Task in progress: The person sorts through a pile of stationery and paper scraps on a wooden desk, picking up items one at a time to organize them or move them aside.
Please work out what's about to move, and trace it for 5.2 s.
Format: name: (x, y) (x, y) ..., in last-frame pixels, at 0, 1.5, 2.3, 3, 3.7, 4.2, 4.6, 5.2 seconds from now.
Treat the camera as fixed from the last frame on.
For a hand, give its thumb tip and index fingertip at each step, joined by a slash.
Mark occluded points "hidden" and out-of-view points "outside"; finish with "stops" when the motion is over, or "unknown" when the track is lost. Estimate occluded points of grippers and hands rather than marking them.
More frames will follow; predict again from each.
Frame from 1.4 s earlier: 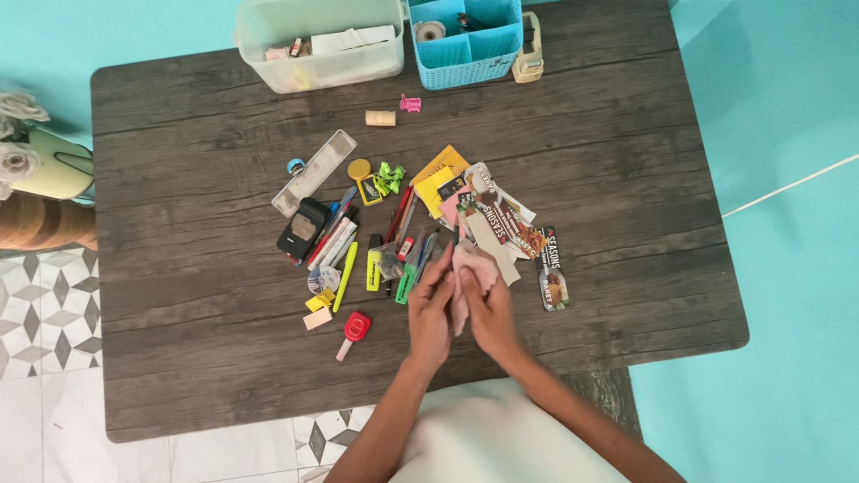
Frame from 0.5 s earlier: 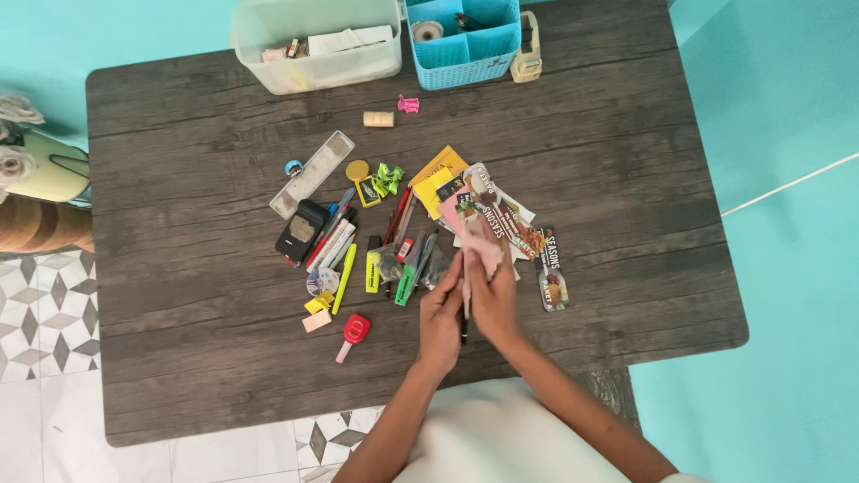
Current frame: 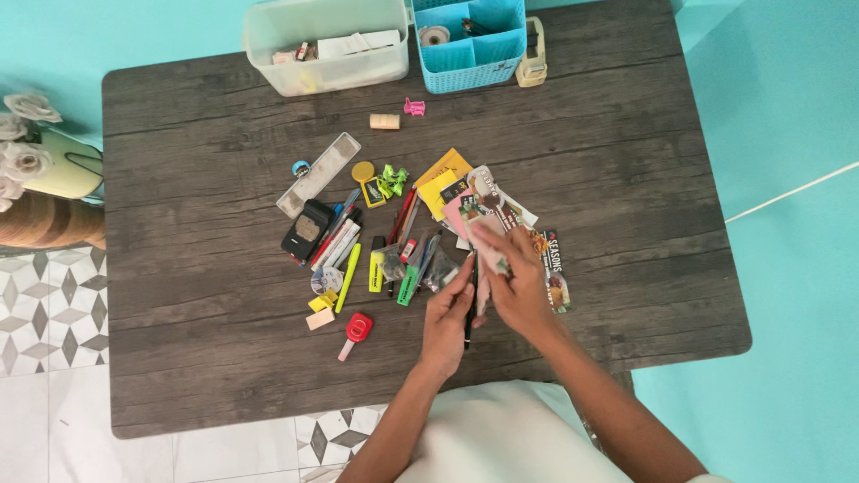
pink cloth: (487, 251) (555, 261) (521, 325) (545, 267) (547, 255) (550, 268) (528, 309) (511, 300)
black pencil: (471, 303) (524, 296) (506, 251) (529, 309) (523, 304) (529, 308) (516, 272) (488, 258)
left hand: (470, 289)/(474, 260) (521, 293)/(527, 265) (500, 260)/(501, 227) (534, 318)/(536, 260) (532, 317)/(523, 252) (530, 310)/(527, 253) (455, 273)/(500, 241) (471, 264)/(472, 231)
right hand: (486, 258)/(475, 226) (561, 272)/(542, 237) (542, 353)/(506, 328) (554, 287)/(531, 256) (561, 281)/(530, 249) (566, 288)/(538, 251) (539, 327)/(511, 296) (505, 307)/(489, 290)

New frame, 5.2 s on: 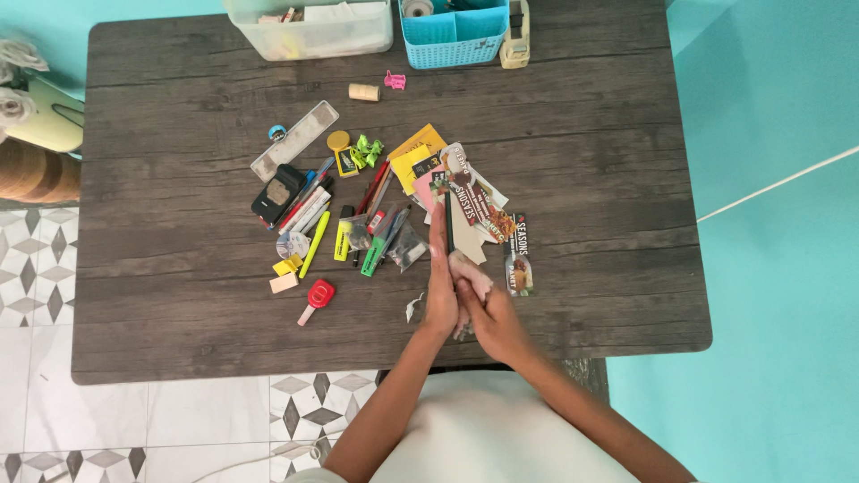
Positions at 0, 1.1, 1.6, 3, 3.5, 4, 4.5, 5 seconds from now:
pink cloth: (468, 279) (475, 295) (497, 138) (478, 7) (486, 12) (493, 118) (475, 248) (483, 269)
black pencil: (448, 235) (444, 184) (461, 103) outside outside hidden hidden hidden
left hand: (430, 238)/(438, 208) (450, 203)/(460, 196) (471, 106)/(475, 100) outside (452, 12)/outside (478, 136)/(472, 112) (460, 232)/(467, 217) (438, 258)/(443, 248)
right hand: (462, 285)/(449, 268) (473, 292)/(464, 288) (480, 128)/(483, 90) outside outside (474, 115)/(488, 94) (481, 222)/(476, 206) (502, 253)/(486, 241)

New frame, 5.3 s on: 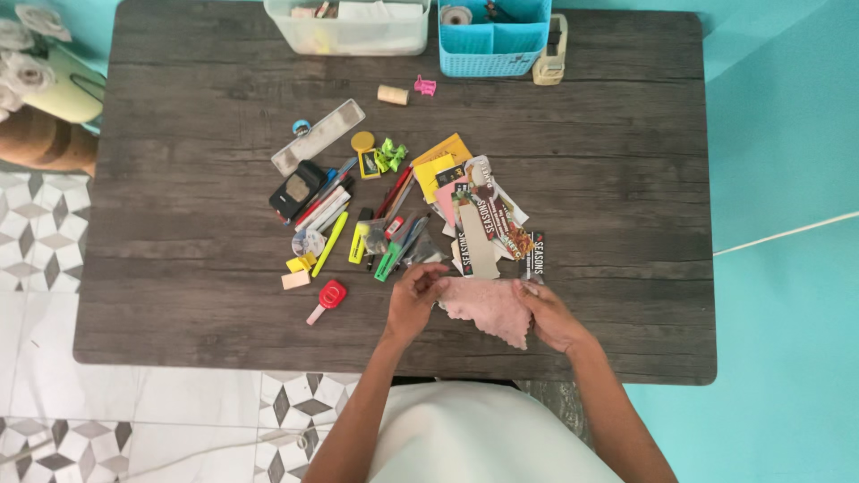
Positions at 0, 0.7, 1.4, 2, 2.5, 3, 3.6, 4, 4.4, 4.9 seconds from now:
pink cloth: (489, 307) (419, 268) (436, 266) (475, 279) (471, 280) (455, 271) (454, 260) (432, 234) (396, 221) (377, 244)
black pencil: hidden hidden hidden hidden hidden (353, 199) (366, 207) (398, 237) (398, 269) (385, 208)
green highlighter: (389, 259) (389, 259) (389, 259) (383, 242) (355, 242) stops
chunky yellow highlighter: (360, 237) (360, 237) (360, 237) (360, 237) (335, 238) (308, 238) (300, 223) stops
slim yellow highlighter: (329, 243) (329, 243) (329, 243) (329, 243) (329, 243) (297, 230) (284, 228) stops
small red stationery case: (395, 227) (395, 227) (395, 227) (383, 216) (362, 207) (343, 207) stops
left hand: (448, 284)/(448, 272) (311, 229)/(313, 210) (359, 251)/(358, 223) (413, 281)/(408, 247) (372, 238)/(375, 217) (364, 235)/(357, 215) (355, 230)/(358, 206) (398, 238)/(402, 213) (399, 246)/(422, 224) (352, 205)/(401, 191)
right hand: (519, 284)/(504, 290) (451, 252)/(438, 256) (472, 265)/(459, 259) (514, 282)/(503, 272) (508, 282)/(496, 272) (489, 268)/(476, 257) (487, 264)/(475, 252) (445, 249)/(449, 213) (388, 238)/(414, 190) (353, 295)/(378, 242)

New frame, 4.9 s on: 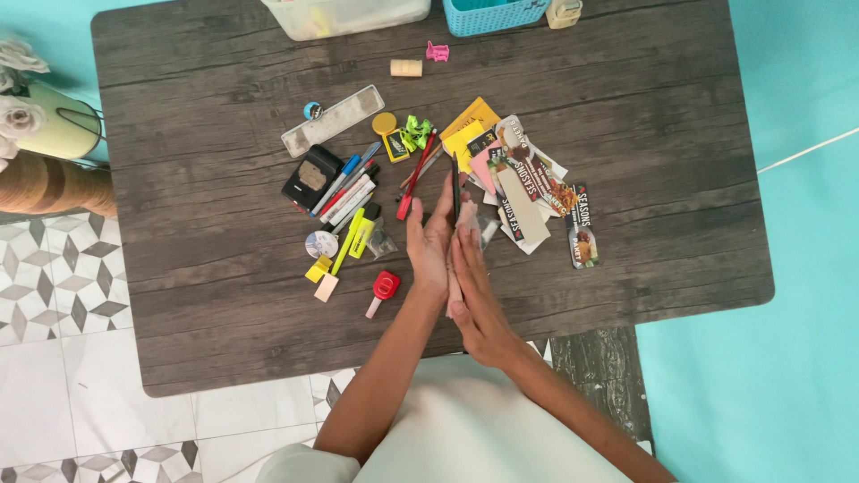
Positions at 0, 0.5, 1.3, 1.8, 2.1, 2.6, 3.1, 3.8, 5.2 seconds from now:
pink cloth: (463, 241) (485, 212) (525, 206) (538, 204) (543, 193) (526, 189) (520, 189) (518, 252) (552, 223)
black pencil: (455, 201) (479, 263) (520, 260) (530, 261) (535, 262) (529, 263) (526, 259) (495, 200) (528, 200)
left hand: (414, 204)/(458, 178) (436, 217)/(489, 201) (477, 211)/(522, 192) (481, 208)/(526, 186) (491, 209)/(531, 189) (479, 202)/(519, 179) (482, 197)/(542, 172) (489, 178)/(488, 149) (478, 173)/(529, 148)
right hand: (454, 300)/(460, 239) (479, 220)/(508, 168) (517, 224)/(529, 175) (532, 257)/(539, 198) (535, 223)/(552, 170) (523, 222)/(532, 172) (522, 215)/(523, 169) (544, 284)/(519, 263) (554, 245)/(523, 234)

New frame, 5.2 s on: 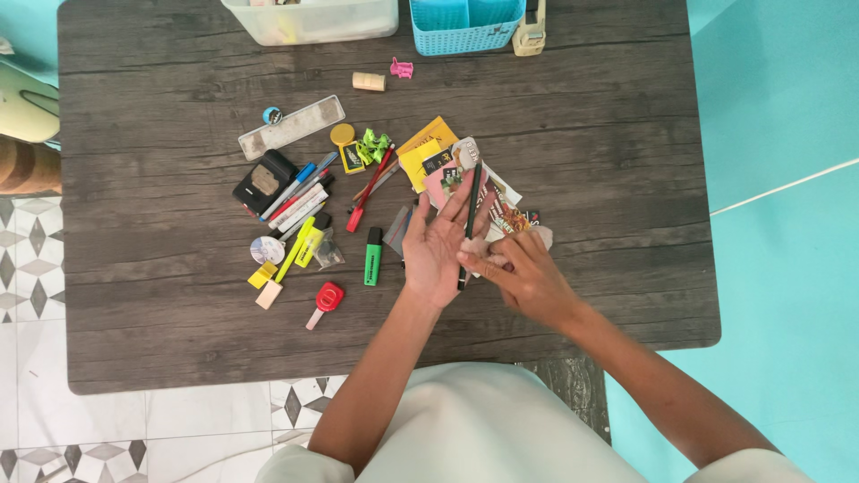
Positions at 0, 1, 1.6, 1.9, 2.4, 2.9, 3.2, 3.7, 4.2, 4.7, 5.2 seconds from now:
pink cloth: (494, 250) (518, 227) (497, 220) (492, 238) (498, 235) (503, 235) (517, 206) (511, 221) (475, 279) (485, 279) (488, 257)
black pencil: (470, 224) (474, 253) (470, 259) (473, 255) (473, 263) (476, 261) (477, 265) (476, 273) (467, 305) (490, 252) (485, 291)
left hand: (421, 193)/(475, 173) (478, 277)/(484, 203) (474, 278)/(480, 210) (472, 279)/(478, 205) (473, 283)/(482, 211) (474, 281)/(482, 204) (476, 283)/(486, 210) (480, 297)/(486, 217) (488, 294)/(476, 227) (479, 297)/(468, 236) (476, 313)/(471, 304)
right hand: (497, 272)/(461, 258) (506, 235)/(482, 213) (516, 232)/(506, 197) (498, 259)/(473, 242) (509, 252)/(478, 239) (510, 256)/(480, 242) (528, 230)/(496, 211) (526, 237)/(496, 221) (486, 288)/(471, 257) (491, 262)/(483, 244) (517, 240)/(506, 226)

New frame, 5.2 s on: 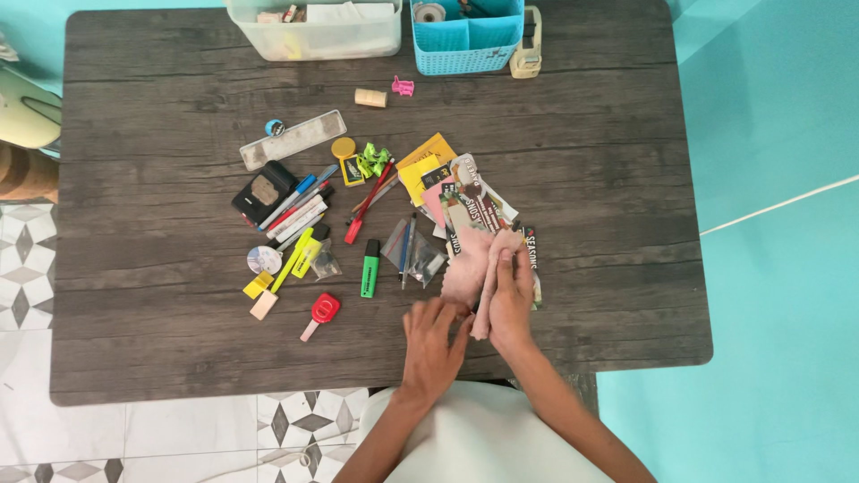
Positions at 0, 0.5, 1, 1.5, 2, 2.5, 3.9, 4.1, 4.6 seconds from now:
pink cloth: (481, 268) (456, 290) (479, 260) (514, 247) (534, 248) (532, 235) (481, 290) (494, 301) (462, 273)
black pencil: (476, 302) (483, 257) (471, 305) (485, 319) (478, 312) (470, 273) (459, 273) (442, 272) hidden
left hand: (468, 323)/(463, 315) (465, 325)/(465, 317) (465, 325)/(464, 318) (479, 343)/(468, 350) (460, 334)/(450, 348) (445, 303)/(439, 316) (476, 293)/(474, 289) (446, 268)/(453, 281) (464, 292)/(470, 269)
right hand: (509, 252)/(498, 239) (473, 300)/(461, 286) (494, 249)/(470, 254) (530, 232)/(511, 231) (556, 228)/(530, 230) (529, 269)/(530, 246) (497, 289)/(479, 282) (520, 293)/(496, 288) (475, 291)/(466, 258)

